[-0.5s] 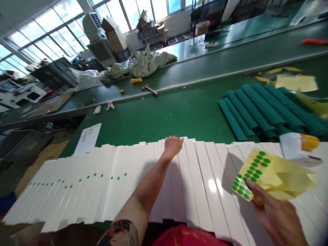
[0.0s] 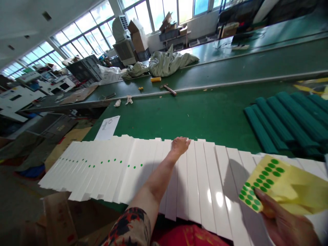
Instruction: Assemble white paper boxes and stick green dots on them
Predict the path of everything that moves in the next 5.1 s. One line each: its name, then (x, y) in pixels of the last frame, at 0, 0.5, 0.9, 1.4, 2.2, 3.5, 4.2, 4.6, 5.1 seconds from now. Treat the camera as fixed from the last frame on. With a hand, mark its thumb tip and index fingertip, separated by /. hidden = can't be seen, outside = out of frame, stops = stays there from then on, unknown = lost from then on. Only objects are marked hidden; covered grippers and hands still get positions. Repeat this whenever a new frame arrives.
yellow sticker sheet with green dots: (275, 186) (239, 179) (196, 168) (191, 164) (190, 164) (185, 165) (191, 163) (190, 163) (189, 164)
green dot sticker: hidden hidden hidden hidden (158, 165) (148, 165) stops
left hand: (190, 139)/(187, 140) (176, 141)/(174, 143) (172, 143)/(173, 140) (175, 169)/(178, 168) (156, 165)/(157, 168) (169, 174)/(171, 175) (154, 166)/(155, 169) (153, 168)/(154, 167) (172, 178)/(175, 178)

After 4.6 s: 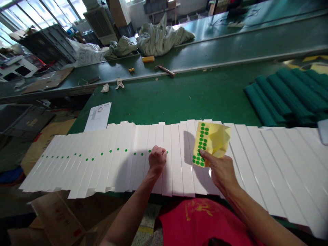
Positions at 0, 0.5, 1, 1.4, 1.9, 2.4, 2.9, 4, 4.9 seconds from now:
yellow sticker sheet with green dots: (211, 142) (211, 143) (211, 144) (214, 143) (217, 143) (217, 143) (218, 143) (229, 142) (239, 172)
left hand: (164, 153)/(165, 152) (190, 159)/(193, 159) (191, 159)/(192, 161) (174, 149)/(174, 153) (174, 153)/(175, 157) (183, 156)/(184, 159) (196, 161)/(198, 162) (182, 155)/(183, 154) (222, 154)/(226, 158)
right hand: (201, 150)/(204, 147) (201, 152)/(202, 149) (200, 154)/(203, 151) (204, 151)/(206, 148) (206, 151)/(209, 148) (206, 150)/(209, 148) (206, 152)/(210, 150) (215, 150)/(217, 146) (262, 161)/(255, 147)

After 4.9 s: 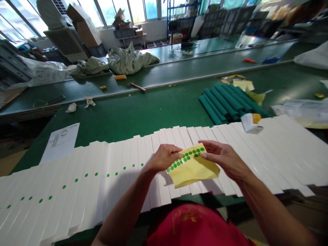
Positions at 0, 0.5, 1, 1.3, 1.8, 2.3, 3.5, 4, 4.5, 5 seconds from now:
yellow sticker sheet with green dots: (193, 166) (197, 161) (194, 164) (193, 167) (192, 169) (191, 171) (189, 166) (189, 161) (188, 160) (187, 163)
left hand: (180, 154)/(184, 157) (184, 158)/(178, 145) (182, 152)/(173, 140) (181, 154)/(173, 140) (186, 156)/(186, 157) (188, 156)/(188, 156) (184, 152)/(180, 156) (175, 156)/(170, 144) (174, 150)/(170, 144) (172, 148)/(164, 134)
right hand: (203, 153)/(201, 143) (207, 148)/(209, 151) (199, 157)/(194, 151) (197, 155)/(194, 158) (194, 157)/(191, 157) (195, 155)/(192, 157) (194, 152)/(190, 150) (195, 148)/(194, 149) (194, 147)/(194, 148) (196, 152)/(194, 150)

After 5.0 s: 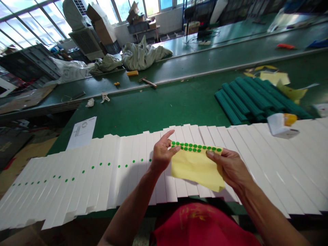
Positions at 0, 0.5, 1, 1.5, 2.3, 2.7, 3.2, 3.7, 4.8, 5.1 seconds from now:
yellow sticker sheet with green dots: (197, 165) (196, 166) (195, 166) (200, 170) (199, 174) (200, 180) (200, 181) (201, 182) (218, 186) (215, 183)
green dot sticker: hidden hidden hidden hidden hidden hidden hidden (202, 155) (175, 156) (176, 156)
left hand: (181, 148)/(174, 132) (180, 148)/(176, 147) (179, 150)/(175, 145) (192, 153)/(192, 146) (195, 156)/(200, 149) (196, 156)/(199, 146) (198, 158)/(198, 156) (198, 154)/(200, 157) (173, 155)/(174, 156) (179, 155)/(180, 154)
right hand: (208, 154)/(206, 152) (210, 152)/(206, 152) (210, 150)/(212, 159) (204, 154)/(211, 166) (200, 156)/(209, 167) (202, 157)/(204, 165) (202, 158)/(203, 166) (201, 158)/(205, 169) (218, 161)/(220, 168) (217, 159)/(220, 166)

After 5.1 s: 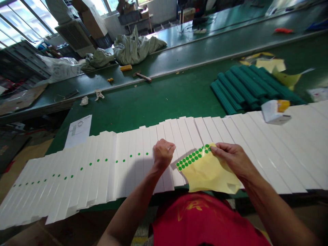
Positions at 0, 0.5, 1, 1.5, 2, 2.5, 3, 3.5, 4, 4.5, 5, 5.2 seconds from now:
yellow sticker sheet with green dots: (208, 170) (206, 171) (205, 170) (207, 168) (206, 167) (206, 169) (209, 171) (212, 168) (212, 167) (211, 167) (219, 172) (222, 173)
left hand: (174, 147)/(175, 146) (198, 148)/(198, 148) (178, 143)/(179, 145) (177, 144)/(178, 144) (195, 146)/(196, 146) (194, 147)/(195, 149) (183, 143)/(184, 144) (186, 142)/(185, 139) (199, 149)/(201, 149) (199, 147)/(200, 149) (194, 144)/(194, 144) (195, 144)/(196, 145)
right hand: (210, 148)/(212, 155) (202, 150)/(210, 159) (203, 149)/(209, 158) (205, 148)/(210, 156) (205, 147)/(209, 155) (204, 148)/(210, 156) (207, 150)/(213, 158) (211, 148)/(216, 156) (211, 147)/(216, 155) (211, 146)/(218, 155) (217, 151)/(221, 159) (220, 151)/(223, 159)

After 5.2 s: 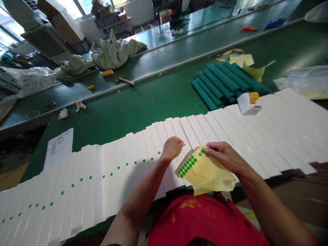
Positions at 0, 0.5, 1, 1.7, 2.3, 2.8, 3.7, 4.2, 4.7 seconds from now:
yellow sticker sheet with green dots: (207, 172) (211, 168) (218, 154) (228, 154) (216, 157) (221, 160) (247, 168) (263, 161) (267, 151)
left hand: (182, 144)/(183, 145) (185, 143)/(184, 144) (199, 149)/(197, 137) (218, 143)/(215, 130) (211, 139)/(215, 140) (219, 140)/(221, 144) (193, 144)/(194, 147) (191, 140)/(188, 141) (210, 124)/(209, 130)
right hand: (203, 150)/(207, 157) (210, 148)/(215, 155) (231, 147)/(215, 138) (235, 139)/(229, 140) (221, 141)/(222, 144) (224, 144)/(224, 147) (249, 150)/(244, 152) (272, 144)/(264, 144) (276, 135)/(269, 136)

